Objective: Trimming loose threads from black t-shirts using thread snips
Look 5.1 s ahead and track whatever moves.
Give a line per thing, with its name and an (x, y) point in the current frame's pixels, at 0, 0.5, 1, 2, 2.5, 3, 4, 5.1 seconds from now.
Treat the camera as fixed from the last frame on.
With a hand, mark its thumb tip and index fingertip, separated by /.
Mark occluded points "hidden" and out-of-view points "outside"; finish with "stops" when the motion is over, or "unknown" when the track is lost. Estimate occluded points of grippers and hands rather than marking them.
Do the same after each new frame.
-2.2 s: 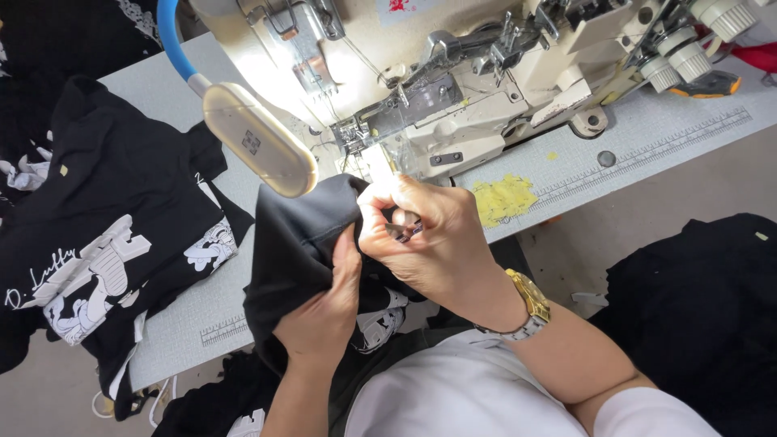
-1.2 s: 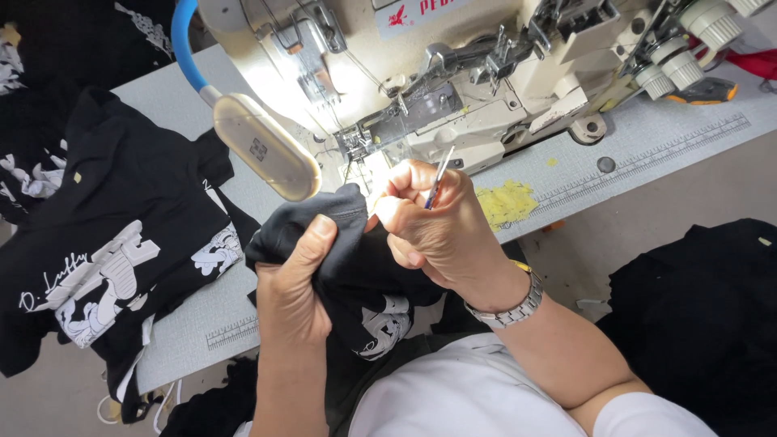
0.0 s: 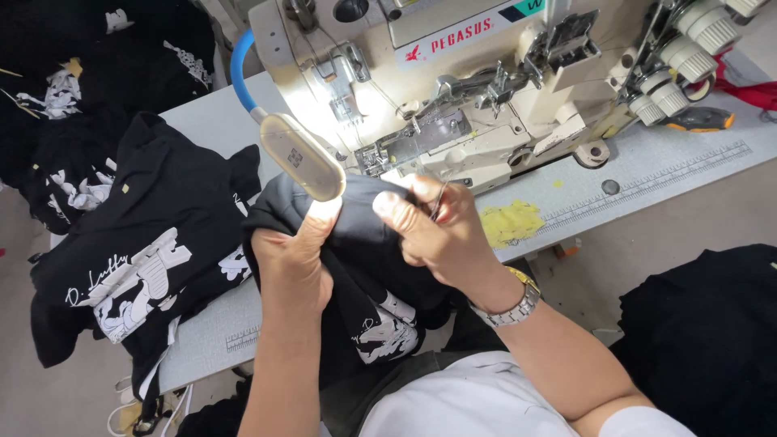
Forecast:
black printed t-shirt: (364, 273) (372, 279) (368, 272) (372, 268) (367, 276) (363, 290) (357, 281) (348, 265)
metal thread snips: (438, 204) (440, 200) (459, 187) (444, 173) (462, 191) (437, 185) (440, 201) (474, 190)
left hand: (333, 193)/(314, 180) (377, 216)/(371, 192) (328, 199)/(319, 218) (356, 183)/(336, 194) (309, 176)/(312, 178) (302, 187)/(306, 199) (279, 157)/(279, 152) (250, 182)/(253, 166)
right hand: (390, 202)/(399, 224) (393, 181)/(402, 205) (411, 163)/(412, 195) (391, 182)/(401, 192) (422, 174)/(416, 177) (373, 179)/(391, 198) (403, 198)/(400, 199) (430, 186)/(440, 212)

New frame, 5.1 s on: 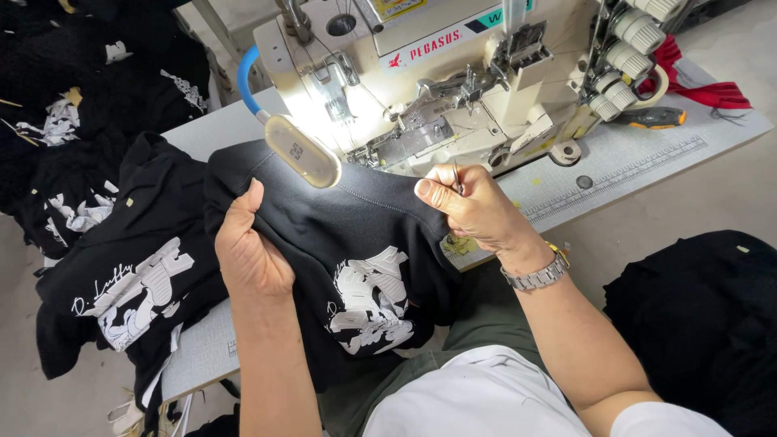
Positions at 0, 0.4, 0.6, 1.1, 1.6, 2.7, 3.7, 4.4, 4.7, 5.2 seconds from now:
black printed t-shirt: (346, 255) (336, 267) (328, 263) (348, 265) (364, 260) (370, 250) (378, 256) (367, 252) (371, 252) (368, 283)
metal thread snips: (458, 182) (438, 216) (402, 254) (307, 380) (506, 208) (439, 159) (433, 148) (451, 144) (471, 143) hidden
left hand: (254, 181)/(256, 168) (263, 169)/(271, 162) (276, 163)/(291, 155) (284, 165)/(303, 158) (302, 189)/(298, 179) (346, 169)/(327, 163) (351, 174)/(315, 148) (281, 177)/(286, 188) (299, 199)/(298, 203) (373, 238)/(353, 225)
right hand: (418, 180)/(428, 204) (394, 224)/(406, 203) (364, 266)/(371, 261) (316, 334)/(285, 316) (475, 184)/(479, 154) (394, 182)/(398, 182) (394, 167)/(414, 181) (414, 165)/(425, 175) (430, 160)/(438, 164) (352, 239)/(356, 227)

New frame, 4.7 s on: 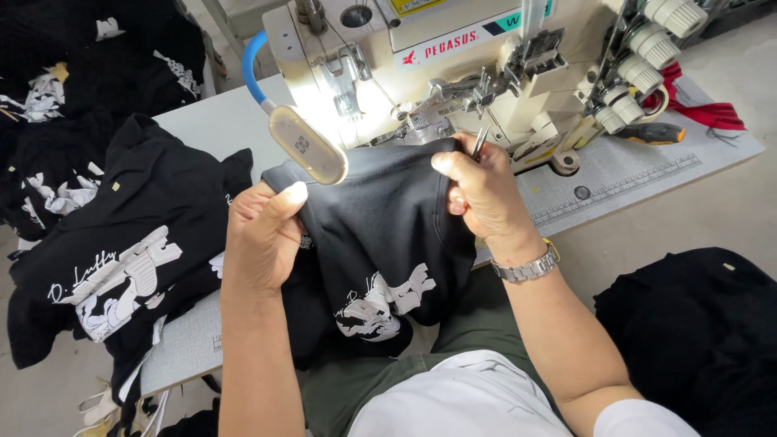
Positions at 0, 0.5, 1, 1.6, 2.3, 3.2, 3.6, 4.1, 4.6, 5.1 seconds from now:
black printed t-shirt: (370, 249) (367, 281) (372, 282) (372, 275) (351, 291) (348, 268) (342, 251) (338, 247) (347, 247) (350, 256)
metal thread snips: (478, 144) hidden hidden hidden hidden (460, 172) (463, 163) (455, 171) (473, 155) (435, 180)
left hand: (299, 191)/(298, 195) (375, 235)/(355, 221) (392, 258)/(372, 188) (388, 251)/(360, 178) (335, 268)/(330, 272) (264, 200)/(277, 214) (257, 149)/(254, 176) (252, 158)/(227, 183) (272, 171)/(266, 197) (292, 171)/(293, 176)
right hand: (436, 159)/(443, 164) (351, 235)/(356, 223) (420, 205)/(401, 194) (419, 192)/(403, 183) (386, 237)/(384, 249) (404, 169)/(414, 186) (421, 155)/(449, 189) (406, 166)/(436, 201) (421, 162)/(423, 163) (387, 190)/(390, 194)

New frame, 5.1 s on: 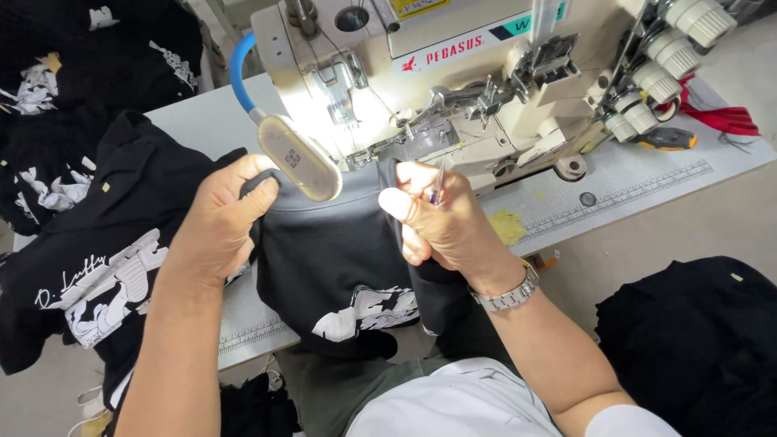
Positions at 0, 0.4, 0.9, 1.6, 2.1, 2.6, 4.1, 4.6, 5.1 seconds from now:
black printed t-shirt: (346, 267) (342, 263) (344, 261) (339, 264) (203, 337) (30, 353) (190, 422) stops
black printed t-shirt: (115, 243) (115, 243) (115, 243) (115, 243) (115, 243) (115, 243) (115, 243) (115, 243) (97, 229)
metal thread snips: (437, 188) (427, 183) (407, 187) (409, 195) (330, 211) (251, 226) hidden hidden hidden
small yellow sticker: (106, 187) (106, 187) (106, 187) (106, 187) (106, 187) (106, 187) (106, 187) (106, 187) (183, 212)
left hand: (286, 175)/(287, 181) (316, 203)/(313, 205) (332, 199)/(327, 203) (314, 197)/(298, 206) (40, 397)/(68, 327) outside outside (18, 257)/(32, 255) (95, 184)/(97, 178)
right hand: (386, 198)/(390, 201) (377, 192)/(379, 200) (360, 204)/(375, 207) (368, 211)/(379, 215) (392, 304)/(403, 291) (208, 286)/(180, 244) outside unknown

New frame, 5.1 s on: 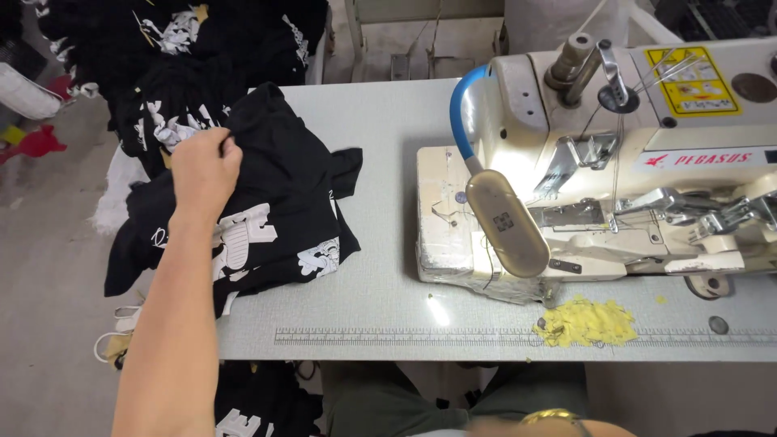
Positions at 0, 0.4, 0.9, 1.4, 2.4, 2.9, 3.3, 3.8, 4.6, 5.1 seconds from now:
black printed t-shirt: (255, 206) (266, 247) (334, 239) (366, 263) (398, 279) (412, 247) (426, 246) (433, 250) (439, 250) (431, 250)
metal thread snips: hidden (377, 295) (477, 302) (590, 311) (595, 314) (592, 282) (567, 341) (541, 332) (547, 333) (556, 318)
small yellow sticker: (296, 193) (356, 237) (444, 303) (521, 321) (536, 337) (506, 283) (527, 279) hidden hidden hidden
left hand: (231, 146)/(233, 141) (346, 342)/(341, 331) (326, 251)/(325, 244) (315, 372)/(322, 364) (503, 379)/(499, 336) (492, 262)/(490, 243) (471, 247)/(466, 225) (480, 261)/(471, 240) (472, 257)/(465, 238) (469, 263)/(433, 219)

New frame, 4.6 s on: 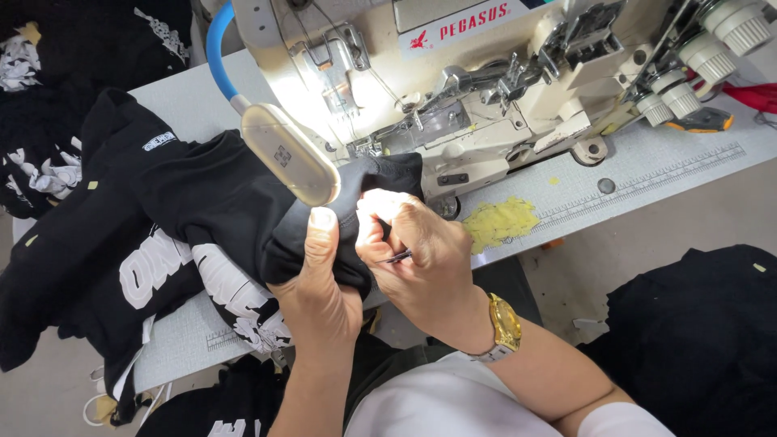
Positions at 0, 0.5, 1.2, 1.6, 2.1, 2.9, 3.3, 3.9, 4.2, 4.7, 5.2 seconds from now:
black printed t-shirt: (255, 212) (252, 214) (235, 202) (245, 211) (248, 215) (246, 209) (238, 215) (244, 224) (235, 233) stops
metal thread snips: (398, 256) (410, 239) (478, 195) (421, 184) (457, 177) (420, 179) (402, 180) (413, 171) (426, 166) (424, 179) hidden
small yellow sticker: hidden hidden hidden (487, 289) (325, 396) hidden hidden hidden hidden hidden hidden
left hand: (316, 207)/(303, 190) (313, 214)/(271, 181) (269, 183)/(232, 146) (318, 196)/(276, 154) (308, 169)/(287, 152) (292, 176)/(274, 155) (311, 179)/(284, 156) (295, 179)/(279, 166) (330, 203)/(313, 189) (318, 202)/(300, 213) (314, 204)/(298, 212)
right hand: (373, 210)/(368, 222) (397, 221)/(377, 211) (450, 193)/(424, 170) (364, 194)/(366, 179) (395, 165)/(400, 190) (402, 209)/(401, 193) (356, 189)/(367, 152) (366, 185)/(379, 195) (363, 168)/(375, 188) (362, 172)/(363, 179) (397, 197)/(391, 190)

